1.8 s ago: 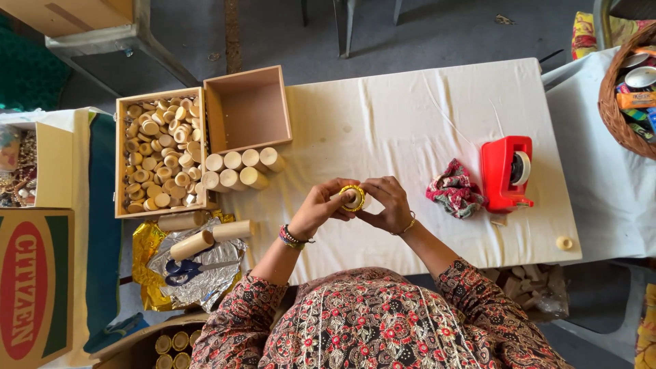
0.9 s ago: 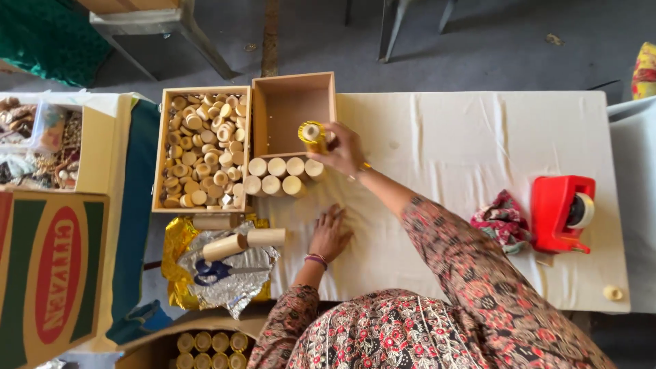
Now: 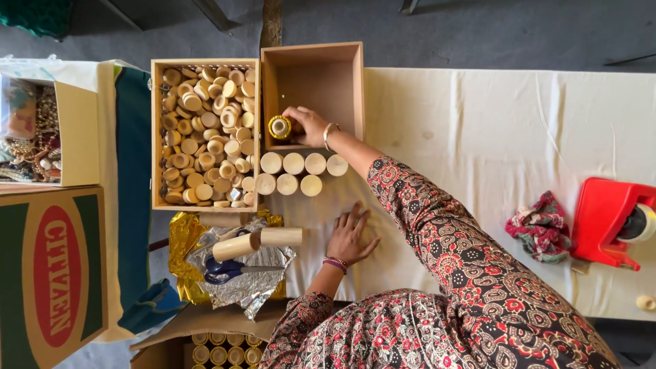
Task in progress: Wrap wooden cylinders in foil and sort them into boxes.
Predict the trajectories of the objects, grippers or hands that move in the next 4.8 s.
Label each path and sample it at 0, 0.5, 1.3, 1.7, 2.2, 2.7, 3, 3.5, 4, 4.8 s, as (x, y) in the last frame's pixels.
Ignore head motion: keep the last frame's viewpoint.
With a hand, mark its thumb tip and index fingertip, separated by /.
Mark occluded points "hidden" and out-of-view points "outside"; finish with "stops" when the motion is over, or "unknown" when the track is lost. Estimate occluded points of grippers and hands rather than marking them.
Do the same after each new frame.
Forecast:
wooden cylinder: (337, 165) (337, 165) (419, 200) (419, 205) (420, 208) (454, 213) (476, 209) (485, 210) (495, 216) (484, 203)
gold and silver foil sheet: hidden hidden hidden (253, 253) (228, 254) (366, 209) (394, 214) (373, 216) (383, 221) (404, 197)
blue-handled scissors: (230, 271) (230, 271) (230, 271) (227, 268) (237, 272) (248, 275) stops
tan cardboard tube: (236, 247) (236, 247) (236, 247) (236, 247) (227, 232) (249, 239) stops
left hand: (378, 239)/(366, 210) (372, 235)/(362, 208) (260, 245)/(246, 250) (254, 240)/(254, 240) (216, 253)/(220, 251) (365, 225)/(371, 214) (413, 229)/(416, 208) (370, 190)/(373, 173) (396, 218)/(395, 202) (382, 223)/(376, 185)
right hand: (292, 141)/(281, 116) (333, 150)/(321, 138) (417, 209)/(425, 184) (415, 214)/(426, 191) (414, 215)/(423, 192) (446, 217)/(458, 197) (464, 215)/(481, 196) (462, 217)/(489, 191) (395, 229)/(396, 206) (469, 207)/(489, 181)

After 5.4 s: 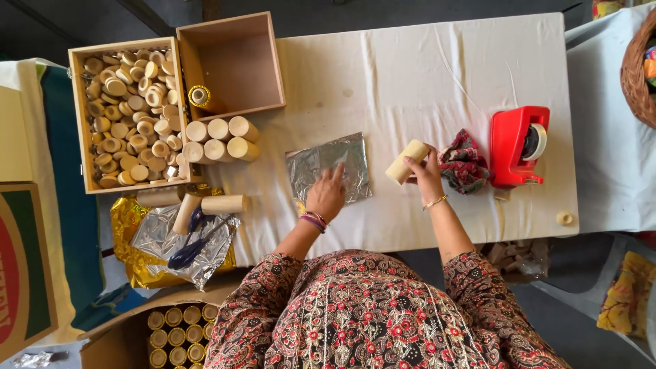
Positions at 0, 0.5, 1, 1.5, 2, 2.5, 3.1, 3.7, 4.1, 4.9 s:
wooden cylinder: (407, 162) (389, 157) (370, 152) (330, 178) (333, 177) (332, 175) (332, 173) (325, 169) stops
gold and silver foil sheet: (328, 170) (326, 168) (334, 154) (336, 154) (336, 154) (335, 151) (332, 147) stops
left hand: (346, 186)/(338, 164) (345, 171)/(339, 153) (354, 173)/(336, 148) (316, 213)/(303, 183) (318, 204)/(322, 196) (318, 201)/(322, 194) (321, 183)/(323, 178) (320, 173)/(318, 162) stops
right hand: (405, 159)/(419, 145) (395, 161)/(403, 135) (386, 162)/(380, 147) (341, 192)/(338, 171) (348, 186)/(344, 168) (349, 185)/(341, 166) (347, 184)/(340, 163) (339, 175)/(334, 162) (349, 179)/(335, 136) (326, 170)/(329, 163)

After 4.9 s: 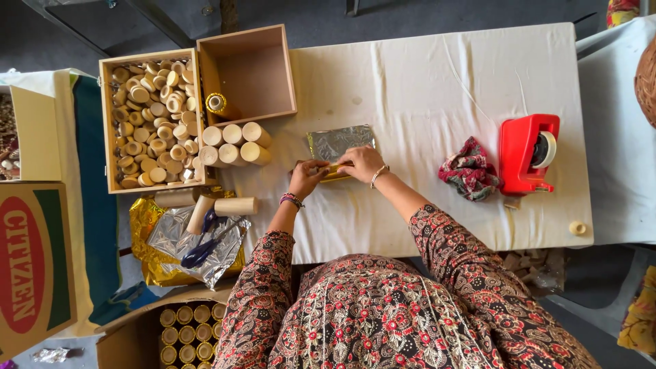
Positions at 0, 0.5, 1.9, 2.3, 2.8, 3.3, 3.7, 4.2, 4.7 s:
wooden cylinder: (334, 170) (334, 169) (339, 176) (336, 168) (335, 161) (332, 156) (335, 144) (336, 141) (357, 148)
gold and silver foil sheet: (341, 149) (341, 148) (340, 156) (335, 152) (340, 154) (339, 151) (340, 140) (338, 136) (358, 143)
left hand: (330, 171)/(327, 163) (324, 165)/(326, 162) (331, 191)/(319, 172) (326, 180)/(324, 165) (328, 181)/(321, 148) (325, 167)/(323, 153) (325, 161)/(319, 137) (333, 160)/(330, 160) (354, 178)/(351, 160)
right hand: (337, 171)/(340, 164) (337, 168)/(337, 152) (342, 179)/(335, 170) (337, 165)/(332, 153) (333, 163)/(328, 159) (330, 168)/(325, 151) (332, 148)/(325, 140) (359, 146)/(364, 128) (352, 171)/(367, 135)

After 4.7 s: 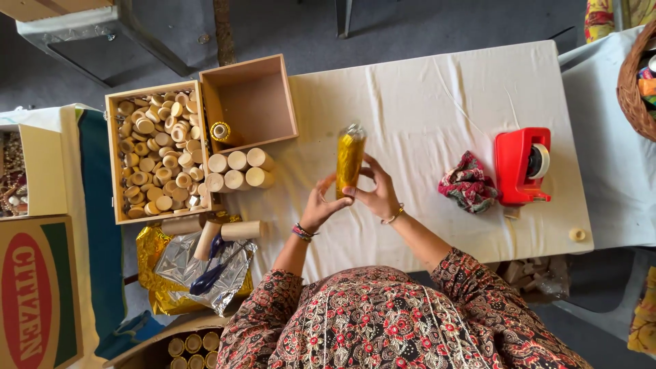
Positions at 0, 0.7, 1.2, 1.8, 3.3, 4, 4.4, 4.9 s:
wooden cylinder: (348, 167) (343, 193) (348, 199) (343, 197) (347, 190) (351, 192) stops
gold and silver foil sheet: (350, 162) (340, 190) (347, 199) (343, 196) (347, 187) (350, 191) (348, 194) (350, 196)
left hand: (347, 196)/(344, 178) (338, 188)/(336, 183) (340, 191)/(341, 189) (340, 193)/(337, 186) (202, 189)/(201, 177) (182, 174)/(177, 174) (338, 205)/(335, 181) (340, 206)/(338, 191)
right hand: (344, 190)/(358, 154) (347, 212)/(353, 188) (353, 217)/(352, 194) (345, 212)/(346, 192) (348, 209)/(356, 169) (352, 211)/(360, 170) (346, 205)/(345, 179) (347, 209)/(347, 182)

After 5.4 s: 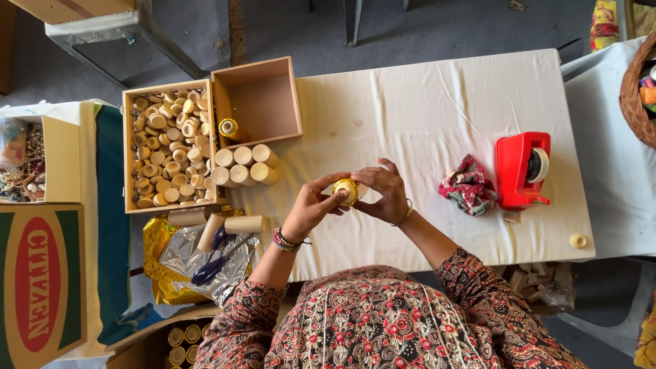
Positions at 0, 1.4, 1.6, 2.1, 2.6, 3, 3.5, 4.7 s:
gold foil-wrapped cylinder: (231, 129) (231, 129) (231, 129) (231, 129) (231, 129) (231, 129) (231, 129) (246, 78)
wooden cylinder: (346, 193) (255, 134) (255, 135) (257, 133) (256, 114) (234, 86) (223, 78) (229, 77)
gold and silver foil sheet: (346, 193) (255, 134) (255, 135) (257, 133) (256, 114) (234, 86) (223, 78) (229, 77)
round wooden cap: (344, 192) (249, 131) (249, 132) (252, 131) (250, 109) (230, 80) (217, 73) (225, 71)
left hand: (345, 193)/(349, 175) (341, 233)/(330, 210) (341, 232)/(330, 209) (340, 230)/(330, 208) (339, 228)/(330, 206) (340, 227)/(329, 206) (340, 227)/(328, 210) (341, 224)/(332, 203)
right hand: (349, 201)/(353, 176) (268, 147)/(260, 127) (268, 147)/(261, 128) (272, 148)/(262, 126) (262, 129)/(260, 106) (240, 101)/(245, 84) (226, 98)/(239, 79) (252, 92)/(253, 71)

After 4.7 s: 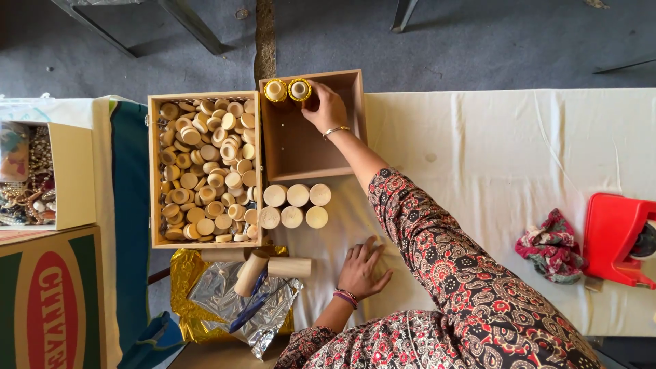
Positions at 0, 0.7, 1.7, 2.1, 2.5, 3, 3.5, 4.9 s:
wooden cylinder: (317, 216) (317, 216) (317, 216) (317, 221) (411, 240) (439, 221) (440, 224) (448, 225)
gold and silver foil sheet: hidden hidden (236, 294) (236, 294) (236, 294) (247, 280) (244, 287) (267, 268)
open brown wooden box: (313, 126) (312, 127) (342, 165) stops
left hand: (391, 272)/(382, 245) (386, 270)/(380, 244) (370, 247)/(365, 230) (329, 225)/(319, 212) (388, 255)/(378, 237) (236, 263)/(220, 260) (239, 260)/(231, 259) (282, 272)/(277, 255)
right hand: (302, 104)/(307, 79) (359, 145)/(367, 115) (418, 229)/(422, 214) (437, 278)/(435, 269) (411, 254)/(418, 228) (436, 231)/(447, 206) (436, 233)/(448, 209) (440, 234)/(453, 211)

